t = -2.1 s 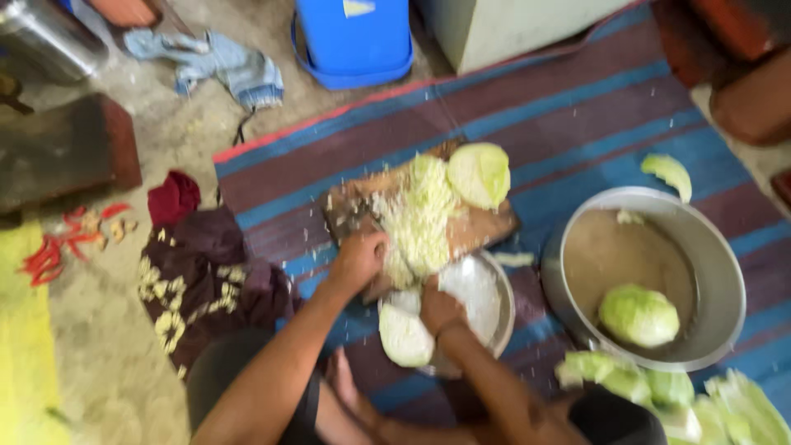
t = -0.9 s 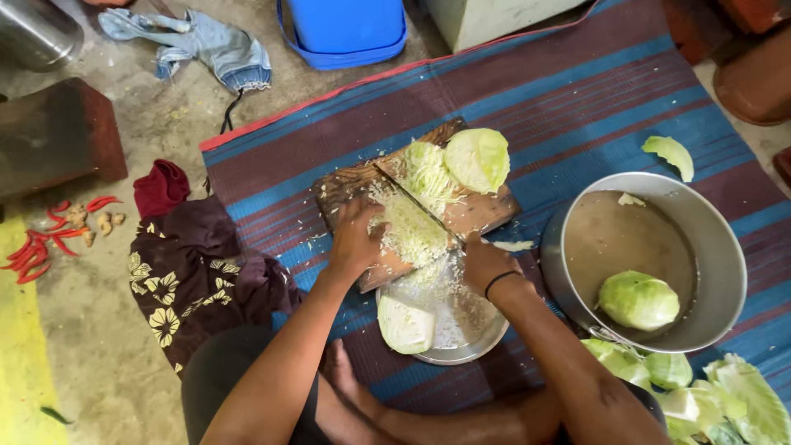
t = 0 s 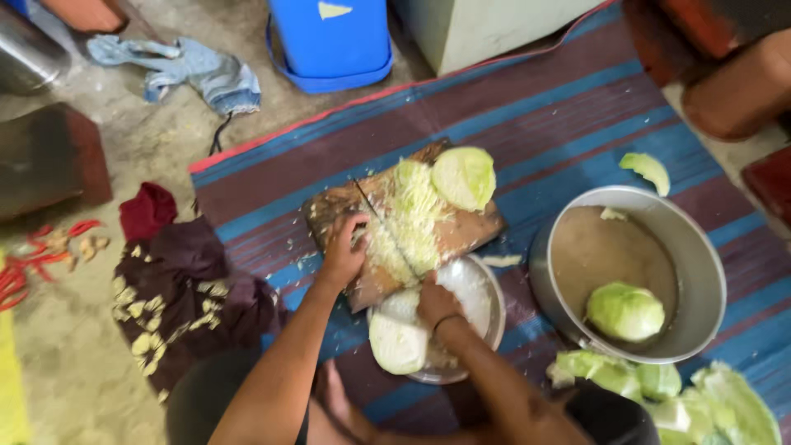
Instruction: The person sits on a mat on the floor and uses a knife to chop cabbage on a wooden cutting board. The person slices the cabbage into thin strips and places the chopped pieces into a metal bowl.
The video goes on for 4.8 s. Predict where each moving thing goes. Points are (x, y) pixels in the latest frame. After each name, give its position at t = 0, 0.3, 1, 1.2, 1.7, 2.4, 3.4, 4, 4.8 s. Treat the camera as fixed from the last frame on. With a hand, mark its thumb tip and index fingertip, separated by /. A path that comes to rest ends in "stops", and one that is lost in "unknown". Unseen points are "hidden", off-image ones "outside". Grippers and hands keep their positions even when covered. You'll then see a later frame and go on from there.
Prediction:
long knife with orange handle: (391, 235) (384, 231) (518, 258) (512, 257) (510, 258) (484, 256) (393, 219) (394, 220) (411, 214)
pile of finely chopped cabbage: (402, 242) (404, 231) (418, 228) (418, 228) (418, 228) (409, 231) (408, 227) (409, 230) (401, 227)
left hand: (365, 227)/(366, 205) (363, 222)/(363, 203) (470, 293)/(447, 265) (465, 269)/(425, 266) (489, 277)/(482, 272) (433, 220)/(424, 233) (386, 232)/(389, 230) (385, 251)/(388, 249) (372, 214)/(363, 192)
right hand: (420, 275)/(433, 260) (411, 280)/(420, 266) (509, 314)/(520, 316) (510, 314)/(519, 315) (506, 317)/(515, 318) (492, 319)/(505, 320) (419, 276)/(423, 268) (426, 276)/(436, 267) (448, 275)/(456, 256)

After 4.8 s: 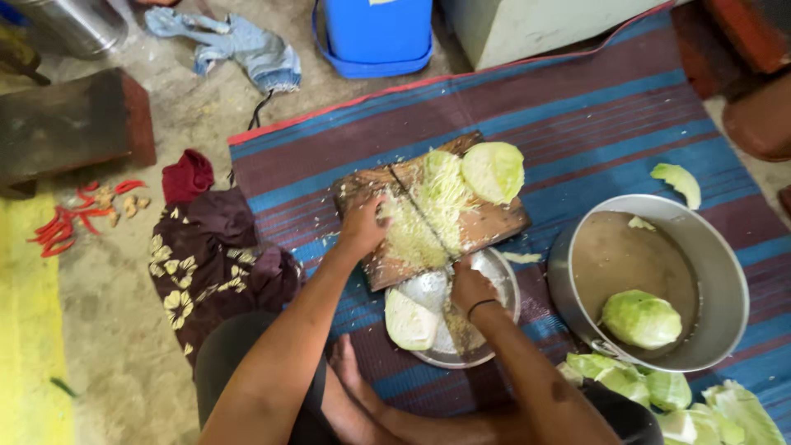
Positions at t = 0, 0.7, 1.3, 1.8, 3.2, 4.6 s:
long knife with orange handle: (426, 222) (409, 239) (399, 235) (400, 242) (416, 271) (510, 304)
pile of finely chopped cabbage: (418, 232) (424, 239) (416, 240) (424, 232) (420, 232) (470, 303)
left hand: (390, 217)/(384, 196) (403, 240)/(407, 237) (391, 252)/(397, 243) (398, 261)/(400, 257) (393, 256)/(395, 254) (459, 282)/(459, 267)
right hand: (459, 284)/(467, 267) (432, 277)/(442, 269) (427, 286)/(434, 277) (423, 294)/(435, 284) (449, 330)/(459, 316) (518, 379)/(533, 373)

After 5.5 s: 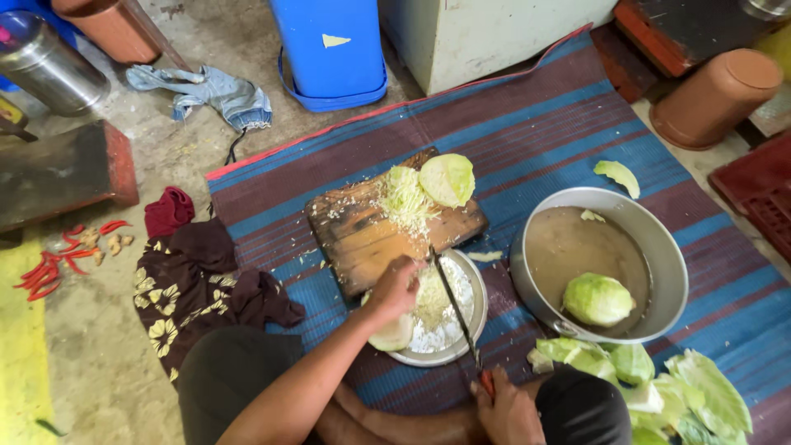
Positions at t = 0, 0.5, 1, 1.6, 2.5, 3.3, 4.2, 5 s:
long knife with orange handle: (460, 319) (451, 289) (459, 272) (471, 281) (452, 277) (394, 239) (376, 233) (372, 234)
pale cabbage wedge: (391, 331) (391, 331) (399, 326) (408, 308) (375, 241) (370, 262) (364, 269) (365, 269)
left hand: (416, 281)/(425, 266) (412, 247)/(417, 248) (396, 320)/(368, 306) (422, 325)/(396, 302) (371, 264)/(376, 226) (373, 254)/(391, 239) (361, 268)/(380, 242) (363, 266)/(377, 243)
right hand: (475, 387)/(492, 378) (470, 361)/(482, 354) (468, 347)/(479, 336) (467, 348)/(481, 344) (457, 336)/(468, 340) (412, 283)/(418, 287) (394, 278)/(397, 277) (386, 285)/(391, 284)

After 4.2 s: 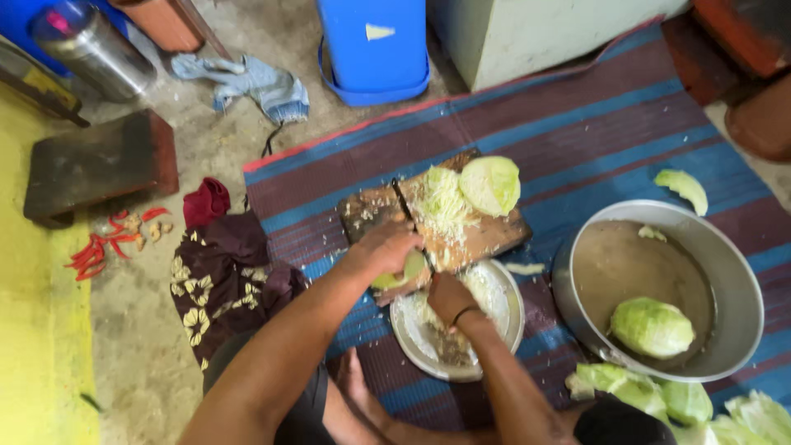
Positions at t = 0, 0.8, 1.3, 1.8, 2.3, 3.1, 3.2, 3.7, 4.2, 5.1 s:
long knife with orange handle: (417, 235) (411, 236) (412, 235) (406, 231) (409, 235) (407, 238) (398, 233) (402, 229) (407, 227) (406, 242)
left hand: (399, 272)/(421, 245) (402, 271)/(417, 246) (400, 269)/(411, 246) (398, 275)/(409, 246) stops
right hand: (433, 285)/(436, 283) (425, 291)/(429, 289) (433, 285)/(438, 285) (419, 289)/(424, 289) (433, 283)/(438, 283) (418, 286)/(424, 285) (412, 286)/(421, 285) (415, 287)/(426, 285) (416, 286)/(430, 283) (414, 302)/(427, 297)

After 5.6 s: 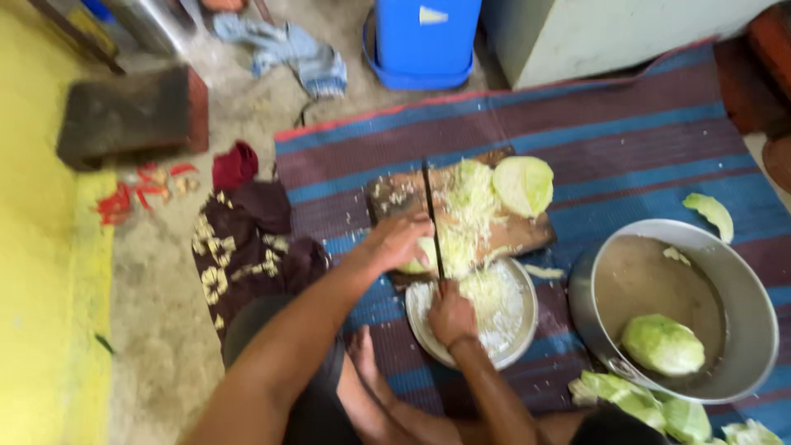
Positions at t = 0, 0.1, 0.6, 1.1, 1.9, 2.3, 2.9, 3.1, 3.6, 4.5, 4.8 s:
long knife with orange handle: (434, 227) (435, 222) (431, 218) (432, 227) (429, 259) (431, 226) (443, 250) (476, 269) (568, 298) (642, 320) (654, 323)
pale cabbage wedge: (418, 256) (417, 261) (416, 259) (416, 260) (416, 259) (417, 256) (430, 274) (436, 296) (433, 271) (661, 318) (638, 350)
left hand: (424, 263)/(427, 237) (421, 258)/(431, 238) (425, 264)/(426, 241) (426, 266)/(429, 241) (430, 268)/(427, 243) (427, 257)/(428, 236) (434, 268)/(428, 244) (441, 293)/(431, 250) (432, 259)/(402, 228) (575, 317)/(587, 277) (571, 316)/(571, 309)
right hand: (437, 300)/(450, 295) (437, 289)/(449, 287) (434, 283)/(445, 280) (432, 291)/(444, 289) (433, 307)/(444, 305) (433, 284)/(447, 283) (442, 314)/(454, 316) (466, 332)/(478, 336) (531, 368)/(543, 364) (577, 366)/(587, 368) (581, 367)/(591, 371)

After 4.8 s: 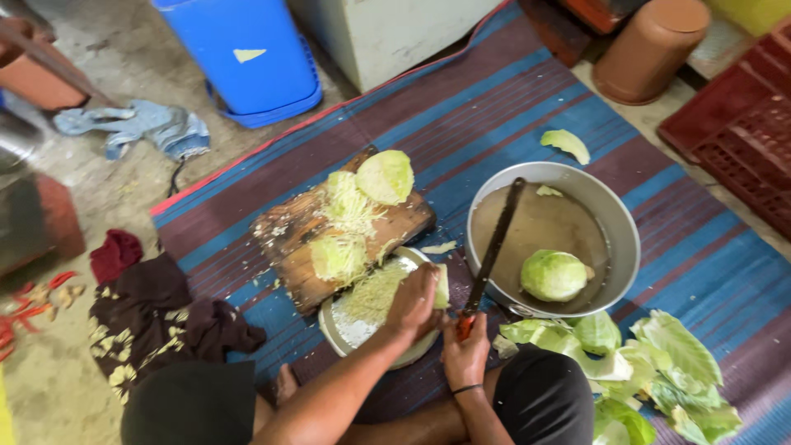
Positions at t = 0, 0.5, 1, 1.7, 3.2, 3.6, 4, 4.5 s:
long knife with orange handle: (491, 257) (486, 256) (470, 253) (464, 254) (457, 256) (454, 254) stops
pale cabbage wedge: (440, 287) (411, 294) stops
bunch of sliced cabbage strips: (337, 257) (337, 257) (346, 252) (331, 236) (321, 237) stops
left hand: (434, 277)/(436, 271) (424, 326)/(411, 294) (368, 261)/(313, 241) (334, 259)/(338, 234) (378, 310)/(371, 292) (370, 295)/(371, 292) (345, 312)/(346, 303) (349, 331)/(356, 311)
right hand: (446, 319)/(458, 319) (443, 320)/(454, 319) (435, 319)/(446, 321) (432, 319)/(442, 320) stops

